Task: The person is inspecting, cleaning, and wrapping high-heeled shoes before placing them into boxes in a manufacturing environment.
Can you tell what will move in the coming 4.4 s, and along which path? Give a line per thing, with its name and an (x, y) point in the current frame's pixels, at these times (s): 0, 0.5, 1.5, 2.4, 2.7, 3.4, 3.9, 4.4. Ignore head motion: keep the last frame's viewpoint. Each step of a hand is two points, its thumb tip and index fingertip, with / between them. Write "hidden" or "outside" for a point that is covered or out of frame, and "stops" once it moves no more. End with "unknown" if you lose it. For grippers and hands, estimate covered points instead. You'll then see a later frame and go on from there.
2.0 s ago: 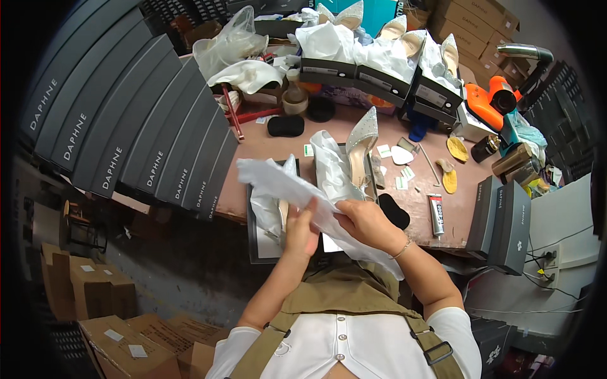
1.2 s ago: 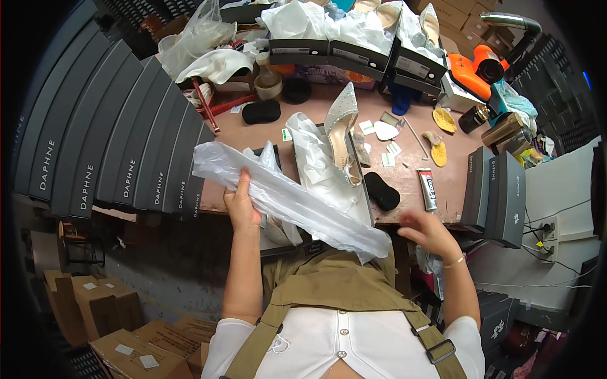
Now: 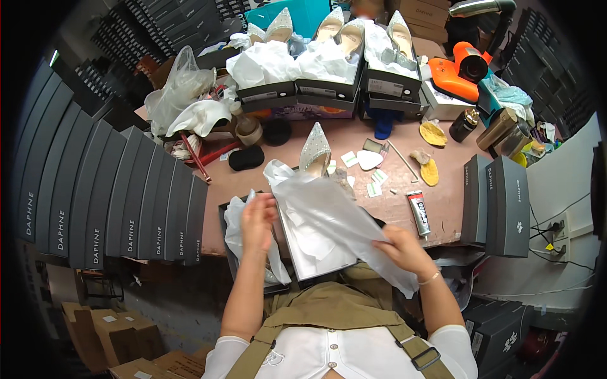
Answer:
translucent plastic wrapping sheet: (340, 220) (417, 212) (369, 215) (358, 203) (275, 242) (294, 256) (294, 267) (296, 272)
silver rhinestone high-heeled shoe: (315, 159) (312, 179) (309, 274) (322, 284) (312, 313) (326, 315) (327, 315) (313, 305)
left hand: (262, 202)/(265, 196) (306, 191)/(312, 187) (306, 275)/(314, 258) (314, 287)/(316, 271) (297, 290)/(315, 289) (312, 277)/(309, 264) (316, 282)/(318, 267) (292, 276)/(296, 265)
right hand: (377, 246)/(377, 241) (423, 231)/(424, 225) (390, 245)/(389, 238) (381, 245)/(378, 224) (324, 283)/(305, 262) (333, 283)/(324, 260) (294, 251)/(298, 243) (356, 256)/(358, 253)

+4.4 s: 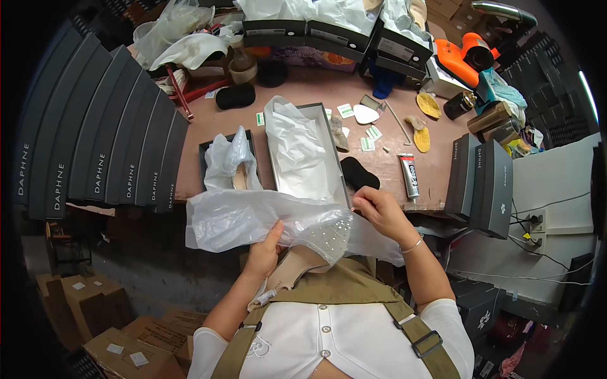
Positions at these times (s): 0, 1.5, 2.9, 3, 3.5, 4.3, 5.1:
translucent plastic wrapping sheet: (285, 220) (288, 235) (292, 236) (303, 231) (316, 209) (293, 242) (287, 235)
silver rhinestone high-heeled shoe: (303, 258) (311, 250) (280, 248) (278, 244) (282, 247) (308, 252) (302, 253)
left hand: (279, 224)/(284, 212) (307, 240)/(313, 214) (291, 222)/(295, 193) (288, 216)/(293, 188) (287, 219)/(289, 189) (290, 233)/(303, 222) (269, 240)/(298, 230)
right hand: (353, 206)/(353, 203) (349, 210)/(350, 211) (334, 212)/(319, 189) (315, 240)/(301, 229) (317, 244)/(311, 233) (357, 205)/(345, 202) (361, 231)/(355, 223)

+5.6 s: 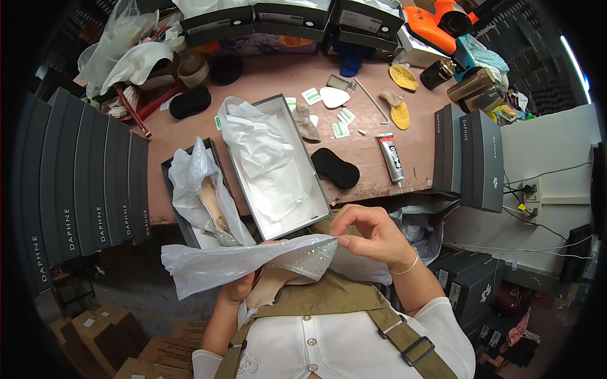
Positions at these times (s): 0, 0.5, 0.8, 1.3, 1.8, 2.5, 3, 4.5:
translucent plastic wrapping sheet: (266, 259) (267, 249) (267, 252) (265, 240) (286, 199) (275, 213) (256, 187) (261, 187)
silver rhinestone high-heeled shoe: (286, 270) (285, 267) (285, 265) (251, 264) (263, 261) (263, 244) (270, 225) (276, 232)
left hand: (242, 270)/(267, 245) (248, 267)/(274, 239) (279, 264)/(279, 235) (255, 214)/(263, 190) (260, 234)/(250, 197) (261, 230)/(251, 199) (250, 211)/(234, 187) (260, 219)/(246, 187)
right hand: (342, 244)/(338, 237) (357, 213)/(352, 220) (338, 230)/(330, 214) (300, 238)/(270, 233) (294, 248)/(287, 238) (313, 185)/(320, 178) (263, 187)/(271, 182) (275, 211)/(272, 180)

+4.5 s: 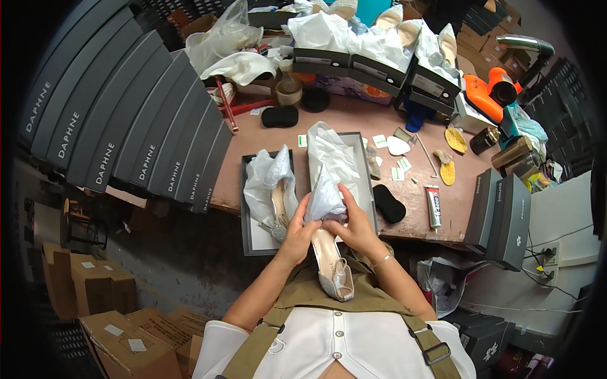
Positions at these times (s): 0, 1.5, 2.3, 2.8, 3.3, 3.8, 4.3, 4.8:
translucent plastic wrapping sheet: (325, 199) (342, 178) (328, 166) (336, 161) (344, 257) (339, 248) (319, 252) (318, 258)
silver rhinestone high-heeled shoe: (328, 237) (341, 216) (332, 195) (337, 186) (342, 207) (339, 200) (322, 205) (323, 213)
silver rhinestone high-heeled shoe: (279, 194) (279, 194) (279, 194) (252, 189) (302, 212) (299, 205) (277, 184) (277, 184)
black oval sponge: (388, 204) (388, 204) (388, 204) (388, 204) (388, 204) (388, 204) (383, 198) (331, 186)
white fabric shoe bag: (260, 186) (260, 186) (260, 186) (285, 199) (265, 177) stops
left hand: (320, 221)/(315, 194) (333, 205)/(321, 185) (269, 212)/(274, 203) (253, 194)/(255, 179) (307, 214)/(313, 196) (304, 210)/(309, 191) (318, 206)/(327, 193) (325, 213)/(324, 194)
right hand: (333, 219)/(338, 194) (353, 203)/(351, 179) (342, 245)/(335, 221) (341, 198)/(330, 184) (342, 214)/(333, 206) (341, 207)/(333, 199) (379, 194)/(386, 178) (341, 213)/(337, 184)

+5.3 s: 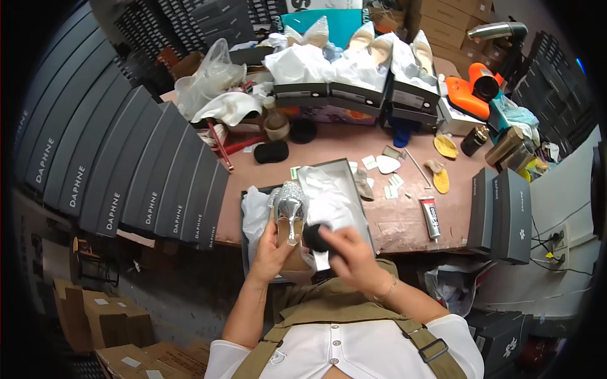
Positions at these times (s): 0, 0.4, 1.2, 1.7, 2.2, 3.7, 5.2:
translucent plastic wrapping sheet: (297, 275) (304, 245) (317, 191) stops
silver rhinestone high-heeled shoe: (292, 227) (278, 221) (331, 214) stops
black oval sponge: (318, 239) (381, 200) (381, 209) stops
glue tube: (431, 218) (431, 218) (431, 218) (412, 227) (375, 229) (358, 264) (404, 190)
small white tube cap: (408, 196) (408, 196) (408, 196) (408, 196) (399, 193) (387, 234) (399, 161)
left hand: (295, 240)/(290, 221) (287, 238)/(283, 221) (328, 238)/(340, 232) (391, 248)/(417, 227) (390, 239)/(384, 216) (365, 276)/(363, 247) (350, 225)/(346, 205)
right hand: (334, 253)/(321, 230) (382, 205)/(388, 193) (441, 223)/(439, 224) (415, 232)/(415, 223) (396, 198)/(399, 191) (392, 230)/(384, 233) (400, 206)/(405, 190)

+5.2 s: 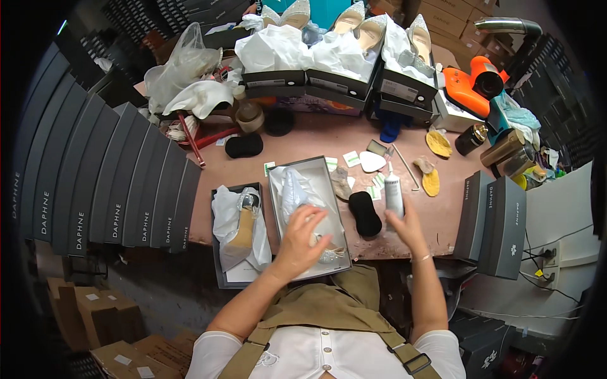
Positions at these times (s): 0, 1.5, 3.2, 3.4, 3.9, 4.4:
silver rhinestone high-heeled shoe: (305, 213) (304, 222) (334, 230) (333, 229) (327, 231) (333, 233)
glue tube: (394, 195) (406, 190) stops
white fabric shoe bag: (289, 194) (289, 194) (331, 199) (309, 205) (309, 208) (334, 217)
left hand: (328, 236)/(325, 214) (305, 248)/(313, 231) (327, 289)/(341, 283) (310, 299)/(324, 298) (290, 328)/(268, 292) (296, 274)/(289, 248)
right hand: (387, 212)/(395, 195) (331, 293)/(327, 260) (330, 259)/(326, 244) (325, 250)/(325, 224) (304, 272)/(305, 250) (341, 257)/(332, 235)

